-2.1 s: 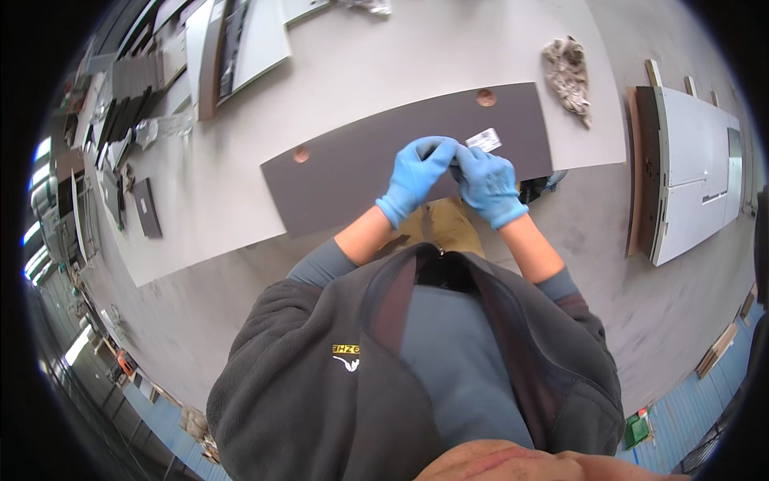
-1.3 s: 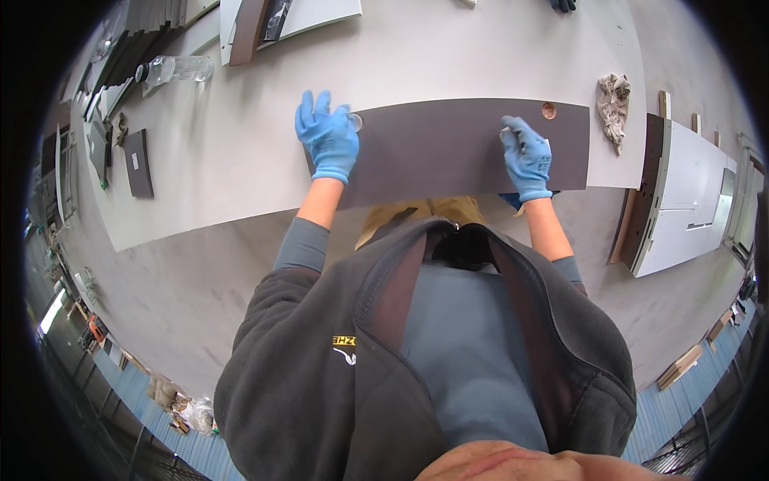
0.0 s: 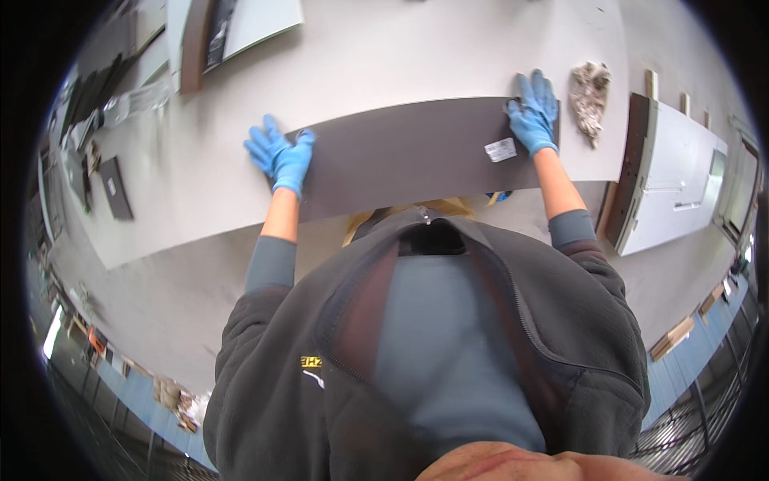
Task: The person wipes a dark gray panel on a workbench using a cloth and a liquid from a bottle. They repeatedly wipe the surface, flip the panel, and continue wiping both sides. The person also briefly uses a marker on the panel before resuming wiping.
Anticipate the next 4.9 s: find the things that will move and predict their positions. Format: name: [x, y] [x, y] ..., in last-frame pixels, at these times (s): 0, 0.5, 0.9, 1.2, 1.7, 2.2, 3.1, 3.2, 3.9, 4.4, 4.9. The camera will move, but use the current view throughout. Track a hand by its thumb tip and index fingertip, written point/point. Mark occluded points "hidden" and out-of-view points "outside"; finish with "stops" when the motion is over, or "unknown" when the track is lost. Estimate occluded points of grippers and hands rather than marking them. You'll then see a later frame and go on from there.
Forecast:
right hand: [512, 102]/[519, 75] [509, 102]/[519, 73] [509, 99]/[518, 71] [504, 94]/[513, 69] [302, 134]/[313, 102] [299, 133]/[305, 114] [292, 145]/[310, 135] [293, 145]/[312, 134] [297, 145]/[314, 136] [300, 149]/[315, 139] [297, 124]/[311, 107]

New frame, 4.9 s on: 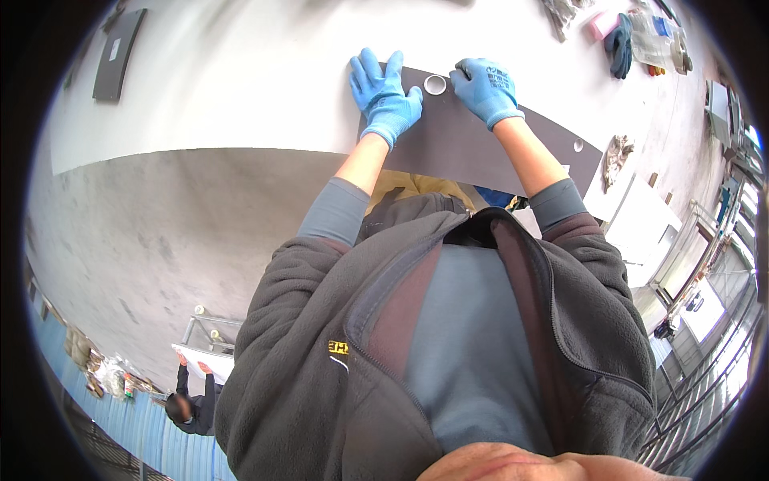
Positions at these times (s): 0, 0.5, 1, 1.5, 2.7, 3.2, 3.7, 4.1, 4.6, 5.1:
beige wiping cloth: [616, 158] [616, 158] [616, 158] [613, 142] [516, 123] [454, 94] [405, 67] [435, 102] [520, 103] [520, 103]
left hand: [416, 89]/[397, 54] [424, 88]/[395, 53] [408, 70]/[386, 52] [382, 76]/[358, 50] [400, 74]/[375, 46] [339, 133]/[324, 126] [350, 142]/[343, 138] [351, 142]/[342, 137] stops
right hand: [447, 74]/[458, 69] [430, 80]/[448, 73] [543, 100]/[551, 91] [599, 143]/[615, 141] [495, 129]/[504, 111] [421, 106]/[441, 80] [380, 83]/[387, 56] [425, 124]/[418, 99] [426, 89]/[433, 86] [432, 86]/[440, 86]

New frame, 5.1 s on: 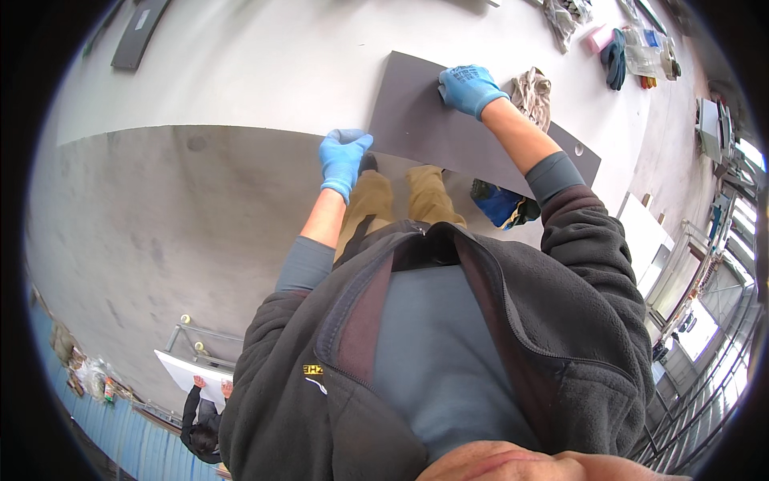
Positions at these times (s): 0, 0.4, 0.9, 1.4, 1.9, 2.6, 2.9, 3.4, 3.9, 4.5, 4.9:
small white plastic hole cap: [447, 77] [447, 77] [448, 79] [524, 69] [528, 77] [527, 77] [531, 83] [528, 78] [587, 189] hidden hidden
left hand: [368, 136]/[359, 132] [370, 138]/[361, 135] [368, 139]/[358, 137] [363, 141]/[355, 139] [348, 158]/[337, 152] [346, 165]/[337, 156] [345, 169]/[339, 159] [350, 162]/[341, 155] [340, 143]/[329, 136] [439, 136]/[429, 111] [437, 134]/[426, 109]
right hand: [444, 87]/[451, 89] [455, 89]/[456, 87] [457, 87]/[454, 79] [518, 71]/[521, 71] [527, 89]/[526, 84] [524, 94]/[524, 88] [530, 101]/[530, 91] [530, 91]/[528, 88] [576, 197]/[578, 196] [503, 218]/[494, 223] [490, 206]/[488, 208]

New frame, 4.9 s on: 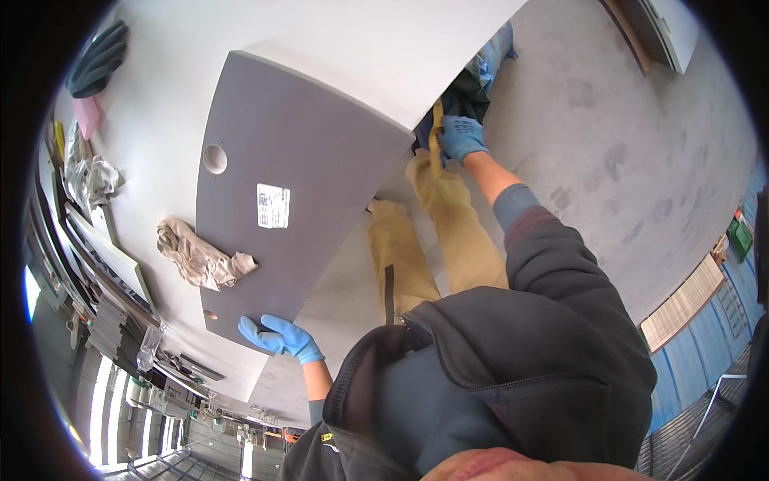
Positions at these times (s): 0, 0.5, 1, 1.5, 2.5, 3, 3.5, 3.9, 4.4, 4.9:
small white plastic hole cap: hidden hidden hidden [471, 143] [211, 308] [210, 312] [205, 302] [215, 302] stops
left hand: [262, 316]/[243, 317] [264, 325]/[245, 321] [267, 324]/[246, 323] [276, 304]/[250, 309] [254, 346]/[249, 336] [247, 339]/[247, 329] [241, 339]/[243, 329] [218, 334]/[213, 329] [221, 294]/[207, 296] [222, 288]/[211, 291]
right hand: [441, 131]/[447, 130] [445, 102]/[447, 96] [451, 112]/[454, 108] [462, 150]/[468, 135] [224, 295]/[224, 291] [216, 300]/[218, 286] [213, 293]/[214, 275] [218, 289]/[219, 272] [220, 288]/[215, 272] [221, 291]/[216, 265]

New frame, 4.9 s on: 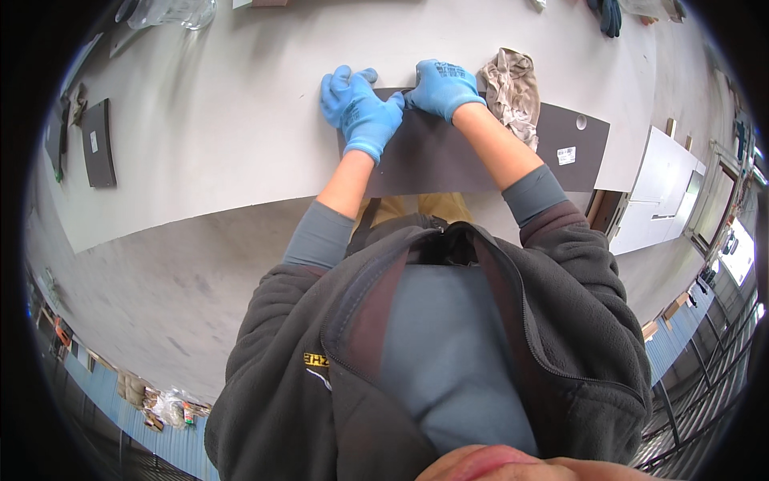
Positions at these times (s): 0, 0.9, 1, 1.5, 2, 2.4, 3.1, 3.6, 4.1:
beige wiping cloth: [513, 94] [513, 94] [513, 94] [503, 82] [595, 110] [616, 122] [589, 141] [601, 164] [506, 156]
left hand: [398, 96]/[371, 80] [392, 99]/[365, 75] [394, 97]/[365, 75] [374, 97]/[349, 76] [359, 97]/[336, 78] [348, 96]/[326, 77] [352, 94]/[332, 75] stops
right hand: [407, 98]/[421, 81] [399, 93]/[414, 78] [401, 92]/[413, 76] [491, 111]/[510, 86] [581, 125]/[598, 113] [594, 123]/[609, 112] [579, 150]/[593, 140] [578, 165]/[590, 154] [480, 177]/[488, 162]

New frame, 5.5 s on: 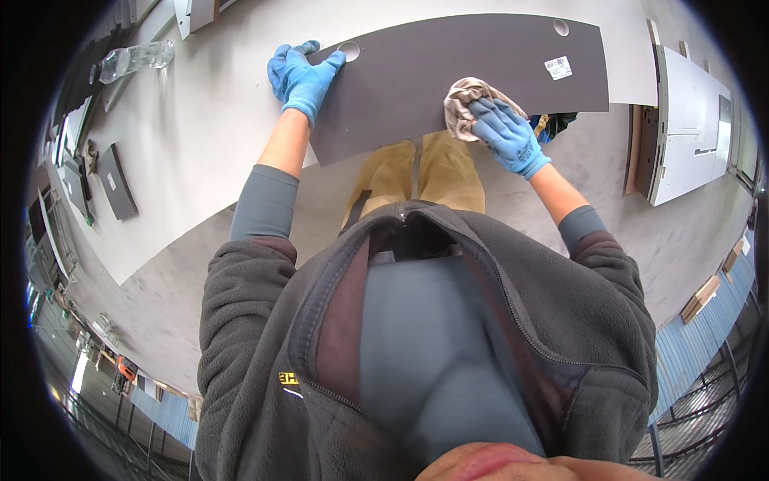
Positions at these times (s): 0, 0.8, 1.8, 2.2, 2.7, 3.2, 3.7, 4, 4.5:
beige wiping cloth: [477, 107] [406, 110] [497, 10] [300, 96] [296, 166] [296, 180] [272, 226] [252, 213] [322, 189]
left hand: [341, 58]/[313, 50] [337, 60]/[309, 52] [336, 167]/[341, 171] [356, 153]/[361, 155] [354, 159]/[358, 152] [351, 169]/[354, 156] [325, 235]/[301, 230] [276, 252]/[287, 233] [311, 178]/[317, 175]
right hand: [478, 135]/[463, 123] [424, 135]/[410, 120] [477, 29]/[479, 4] [313, 127]/[293, 110] [319, 149]/[305, 142] [323, 182]/[305, 172] [278, 207]/[273, 208] [273, 227]/[261, 214] [359, 122]/[371, 119]

